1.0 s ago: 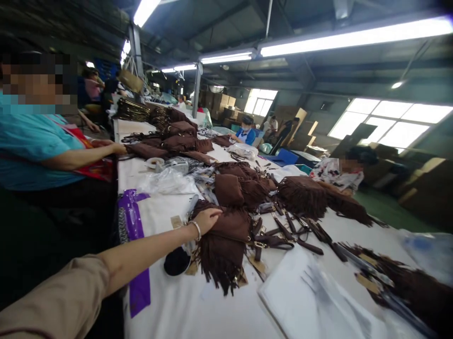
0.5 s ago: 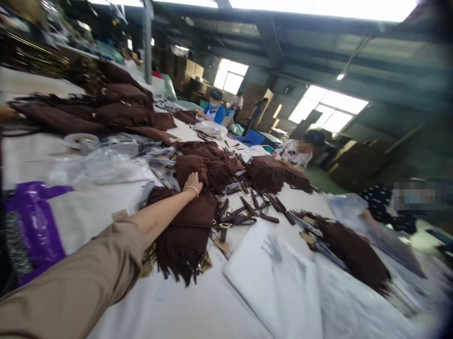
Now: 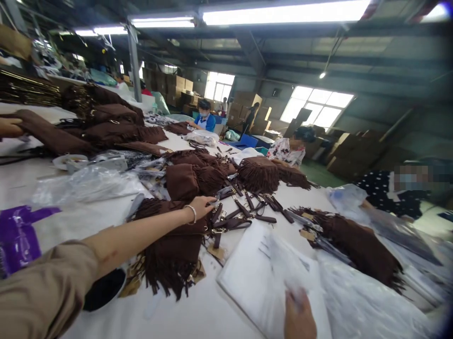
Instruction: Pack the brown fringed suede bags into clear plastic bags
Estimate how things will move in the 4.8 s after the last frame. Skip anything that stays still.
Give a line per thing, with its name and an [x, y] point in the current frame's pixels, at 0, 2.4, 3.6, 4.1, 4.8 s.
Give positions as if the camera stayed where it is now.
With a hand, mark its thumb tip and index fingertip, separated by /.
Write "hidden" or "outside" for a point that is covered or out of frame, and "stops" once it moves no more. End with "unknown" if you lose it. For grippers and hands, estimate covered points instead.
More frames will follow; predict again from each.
brown fringed suede bag: [180, 221] [200, 240] outside outside outside
left hand: [214, 208]/[216, 200] [190, 216]/[186, 219] outside outside unknown

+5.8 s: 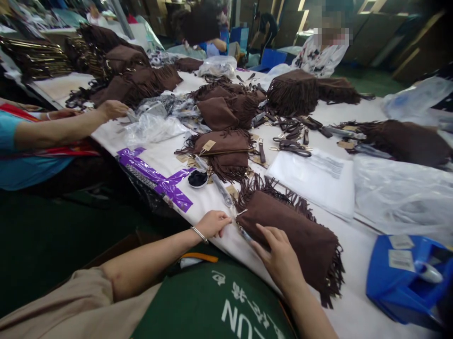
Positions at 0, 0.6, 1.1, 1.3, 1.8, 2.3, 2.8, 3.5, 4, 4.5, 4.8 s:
narrow plastic strap sleeve: [222, 191] [222, 191] [222, 191] [222, 191] [222, 191] [223, 196] [225, 195] [230, 248] [241, 259] [244, 228] [250, 230]
left hand: [234, 220]/[232, 226] [233, 206]/[232, 214] [219, 223]/[217, 230] [219, 219]/[216, 224] [226, 222]/[223, 221] [220, 196]/[228, 191] [222, 197]/[225, 194] [247, 247]/[244, 249] [250, 245]/[253, 245] [236, 223]/[240, 232] [246, 211]/[250, 217]
right hand: [257, 244]/[257, 227] [249, 239]/[250, 224] [249, 235]/[251, 221] [245, 224]/[247, 213] [249, 220]/[253, 205] [265, 222]/[273, 211] [252, 237]/[252, 216] [257, 235]/[252, 218] [247, 235]/[252, 217] [255, 236]/[252, 215] [263, 237]/[255, 217]

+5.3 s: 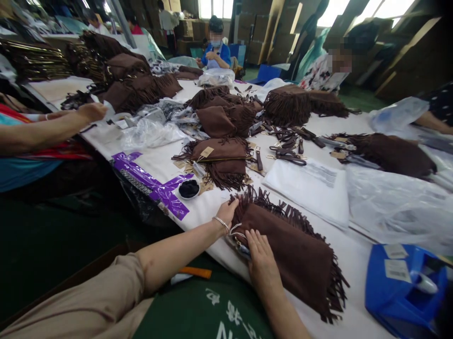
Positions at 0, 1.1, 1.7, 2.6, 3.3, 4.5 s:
brown fringed suede bag: [287, 252] [292, 246] [297, 252] [281, 246] [291, 238] [288, 253]
narrow plastic strap sleeve: [243, 250] [249, 271] stops
left hand: [242, 200]/[245, 199] [271, 263]/[305, 258] [267, 264]/[305, 266] [250, 196]/[248, 203] [298, 197]/[296, 207] [279, 238]/[283, 241]
right hand: [256, 255]/[246, 232] [350, 326]/[314, 304] [401, 284]/[363, 247] [337, 243]/[319, 245] [331, 213]/[305, 219] [285, 241]/[283, 224]

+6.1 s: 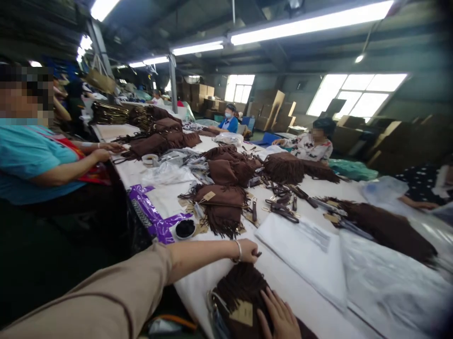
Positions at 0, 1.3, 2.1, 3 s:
brown fringed suede bag: [255, 309] [273, 331] [272, 325] [276, 312]
left hand: [255, 263]/[253, 259] [245, 296]/[245, 294] [224, 225]/[224, 226] [292, 241]/[289, 241]

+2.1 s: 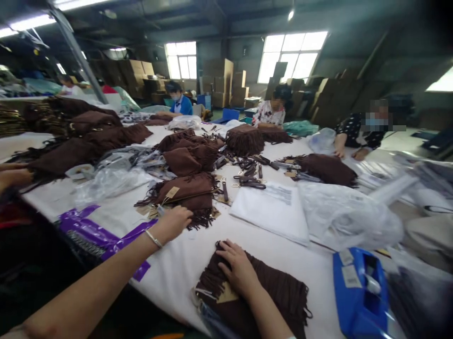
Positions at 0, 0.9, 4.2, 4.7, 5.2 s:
brown fringed suede bag: [255, 294] [257, 280] hidden hidden [253, 290]
clear plastic bag: [270, 209] [271, 205] hidden hidden [250, 287]
narrow plastic strap sleeve: [214, 322] hidden hidden hidden [228, 325]
left hand: [191, 222]/[192, 223] [262, 208]/[259, 209] unknown

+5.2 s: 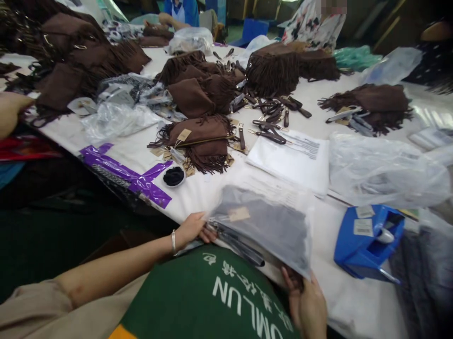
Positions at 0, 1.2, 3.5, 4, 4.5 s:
brown fringed suede bag: [262, 226] [274, 209] [272, 201] [272, 213] [278, 212]
clear plastic bag: [260, 224] [266, 209] [270, 214] [267, 223] [267, 213]
right hand: [302, 274]/[298, 264] [238, 199]/[230, 188] [300, 279]/[314, 264] [306, 284]/[318, 260] [302, 292]/[290, 259]

